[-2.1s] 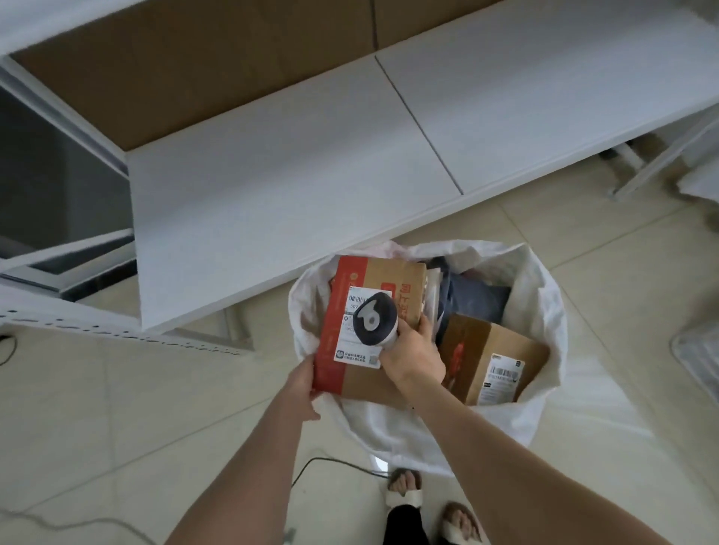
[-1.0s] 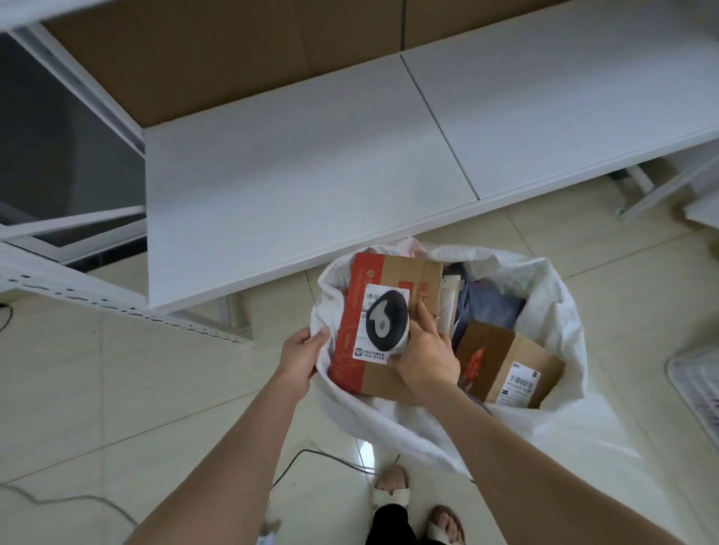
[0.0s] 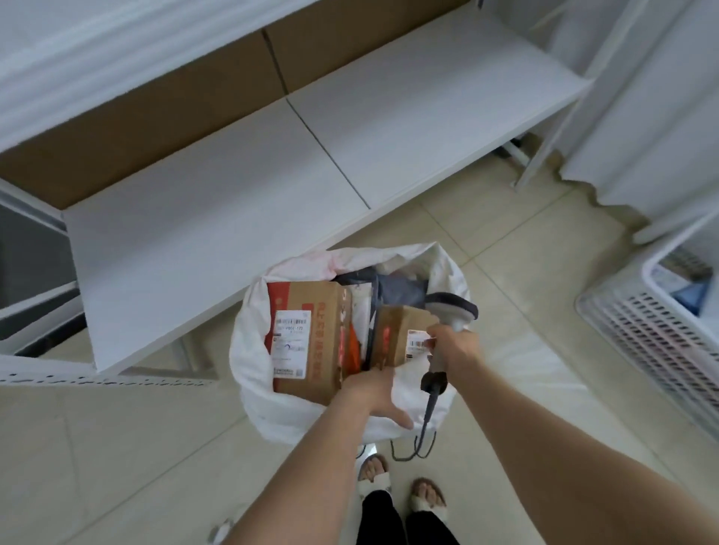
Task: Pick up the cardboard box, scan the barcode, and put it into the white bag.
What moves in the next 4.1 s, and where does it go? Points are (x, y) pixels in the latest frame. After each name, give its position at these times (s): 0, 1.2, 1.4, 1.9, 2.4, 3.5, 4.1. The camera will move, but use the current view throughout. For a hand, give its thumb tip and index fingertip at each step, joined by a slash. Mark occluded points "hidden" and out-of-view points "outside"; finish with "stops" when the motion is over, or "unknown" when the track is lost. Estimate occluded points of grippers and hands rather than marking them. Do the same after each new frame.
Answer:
corded barcode scanner: (445, 331) (393, 248) (387, 256) (399, 254) (477, 286) (495, 309) (474, 340)
large white woven bag: (351, 346) (363, 327) (357, 330) (366, 328) (361, 327) (374, 324) (377, 347)
left hand: (411, 425)/(393, 381) (308, 267)/(286, 252) (308, 276)/(300, 270) (267, 221)/(274, 216) (411, 259)/(413, 242) (422, 326)/(413, 286) (412, 446)/(407, 439)
right hand: (429, 335)/(433, 338) (376, 239)/(382, 249) (371, 248)/(377, 254) (381, 248)/(388, 252) (462, 280)/(467, 285) (478, 305)/(490, 310) (458, 340)/(464, 345)

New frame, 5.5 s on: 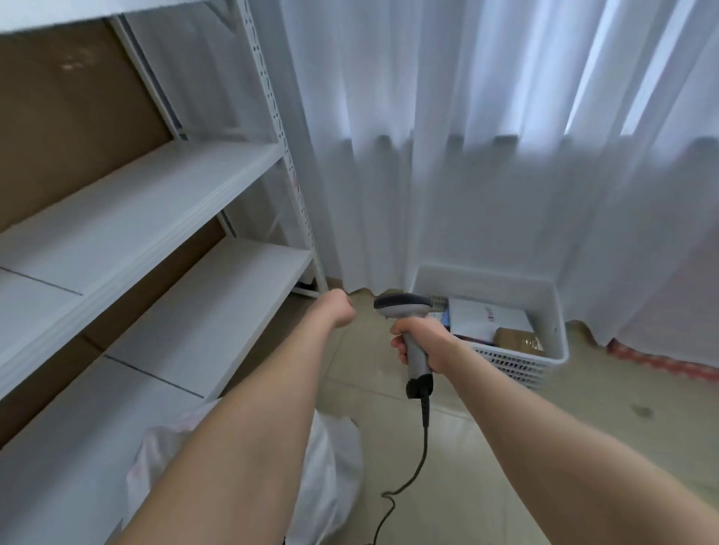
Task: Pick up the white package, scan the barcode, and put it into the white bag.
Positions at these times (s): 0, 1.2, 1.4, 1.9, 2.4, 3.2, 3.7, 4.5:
corded barcode scanner: (412, 334) (517, 267) (507, 287) (495, 314) (514, 278) (546, 229) (540, 195) (557, 140)
white padded mailer: (489, 319) (489, 319) (489, 319) (492, 323) (479, 281) (499, 208) (499, 159) (476, 170)
left hand: (345, 313)/(348, 316) (472, 269)/(467, 268) (470, 295)/(457, 294) (473, 311)/(462, 319) (477, 275)/(477, 274) (485, 169)/(501, 165) (485, 120)/(511, 111) (460, 137)/(436, 155)
right hand: (393, 335)/(395, 334) (509, 264)/(508, 265) (499, 285)/(499, 285) (486, 309)/(487, 315) (504, 272)/(504, 277) (537, 205)/(528, 227) (536, 165)/(518, 184) (530, 149)/(528, 149)

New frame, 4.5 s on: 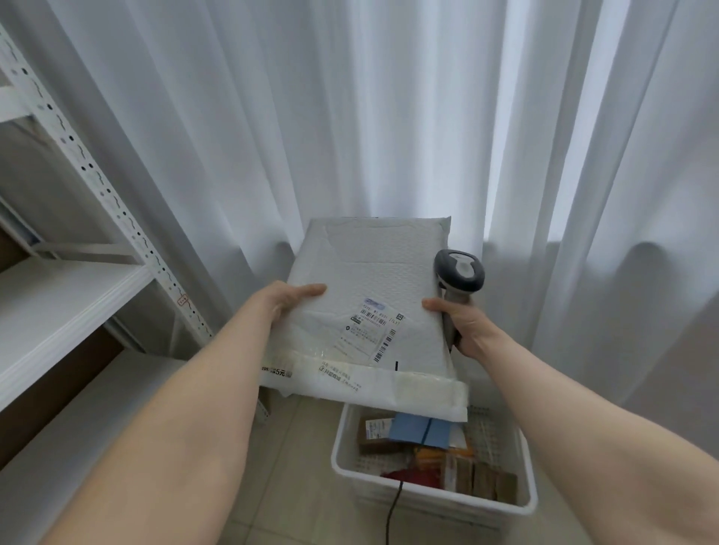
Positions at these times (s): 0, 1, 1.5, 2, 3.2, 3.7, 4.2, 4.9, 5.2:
corded barcode scanner: (456, 290) (426, 314) (404, 317) (399, 318) (394, 305) (388, 305) (380, 303) (351, 317) (344, 339)
white padded mailer: (368, 315) (305, 276) (288, 270) (283, 271) (269, 270) (267, 270) (261, 273) (238, 283) (223, 309)
left hand: (329, 289)/(309, 303) (300, 291)/(278, 308) (286, 282)/(268, 301) (283, 284)/(264, 301) (276, 283)/(262, 300) (273, 283)/(259, 301) (269, 286)/(255, 303) (245, 294)/(233, 311) (230, 316)/(222, 332)
right hand: (420, 307)/(425, 295) (404, 312)/(406, 311) (382, 320)/(383, 313) (374, 316)/(374, 313) (371, 304)/(370, 306) (364, 306)/(362, 305) (358, 305)/(360, 306) (328, 317)/(329, 318) (317, 337)/(318, 337)

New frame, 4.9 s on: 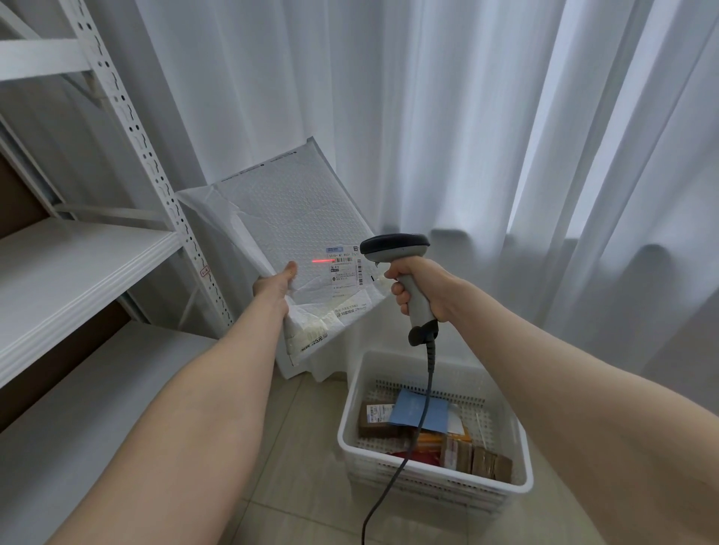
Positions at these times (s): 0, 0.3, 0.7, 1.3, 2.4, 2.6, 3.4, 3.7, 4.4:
corded barcode scanner: (409, 279) (402, 297) (360, 408) outside outside outside outside outside outside
white padded mailer: (295, 245) (286, 263) (228, 385) outside outside outside outside outside outside
left hand: (296, 257)/(277, 276) (284, 275)/(268, 294) (201, 408)/(172, 416) outside outside outside outside outside outside
right hand: (387, 278)/(389, 279) (378, 294)/(378, 295) (329, 412)/(337, 409) outside outside outside outside outside outside

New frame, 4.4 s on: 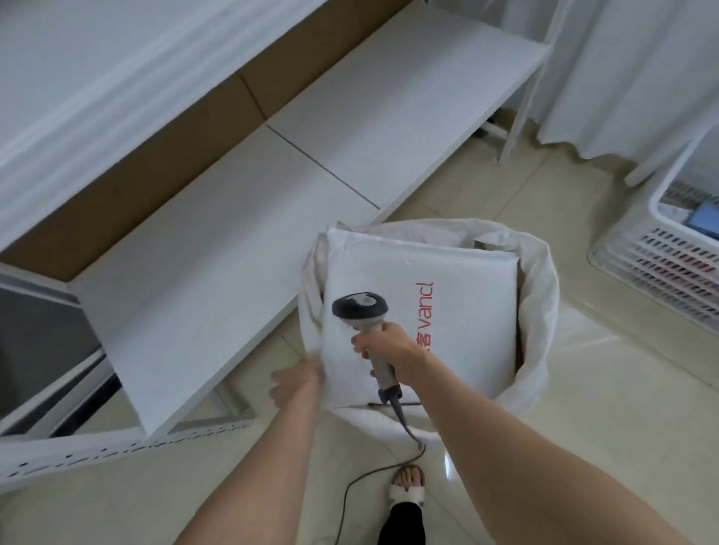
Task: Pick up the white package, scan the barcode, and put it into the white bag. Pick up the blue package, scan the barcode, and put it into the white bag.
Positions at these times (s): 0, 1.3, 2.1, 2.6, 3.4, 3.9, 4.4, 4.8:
corded barcode scanner: (371, 335) (494, 237) (446, 252) (479, 255) outside outside outside outside
large white woven bag: (429, 335) (400, 346) (417, 337) (405, 298) stops
blue plastic mailer: (705, 218) (705, 218) (705, 218) (705, 218) (705, 218) (705, 218) (705, 218) outside
left hand: (303, 366)/(288, 380) (403, 227)/(395, 210) (389, 205)/(388, 190) (408, 235)/(401, 221) outside outside outside outside/(709, 202)
right hand: (357, 348)/(358, 341) (475, 237)/(478, 238) (430, 253)/(432, 252) (456, 253)/(460, 249) outside outside outside outside

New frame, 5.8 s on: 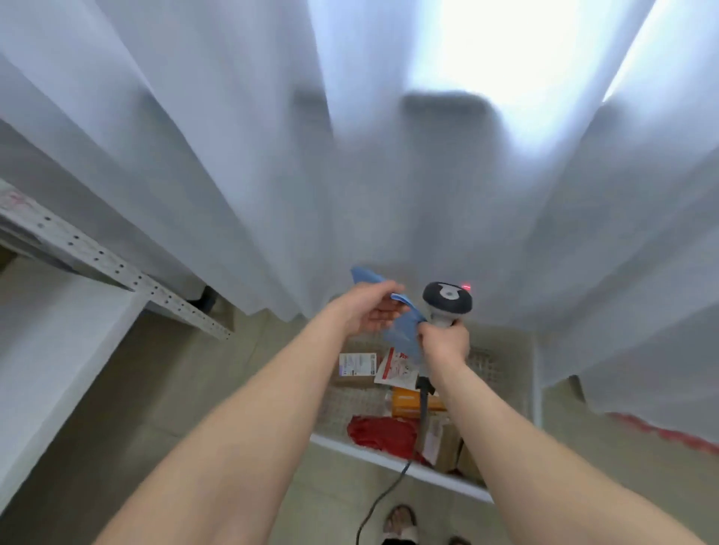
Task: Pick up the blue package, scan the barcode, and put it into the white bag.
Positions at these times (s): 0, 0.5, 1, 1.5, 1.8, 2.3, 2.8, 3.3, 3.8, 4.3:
corded barcode scanner: (442, 320) (482, 392) outside hidden hidden outside outside outside outside outside
blue plastic mailer: (395, 315) (331, 358) (178, 403) (39, 435) (7, 437) outside outside outside outside outside
left hand: (401, 290)/(403, 301) (264, 404)/(251, 385) outside outside outside outside outside outside outside outside
right hand: (419, 329)/(428, 324) (437, 387)/(446, 371) unknown

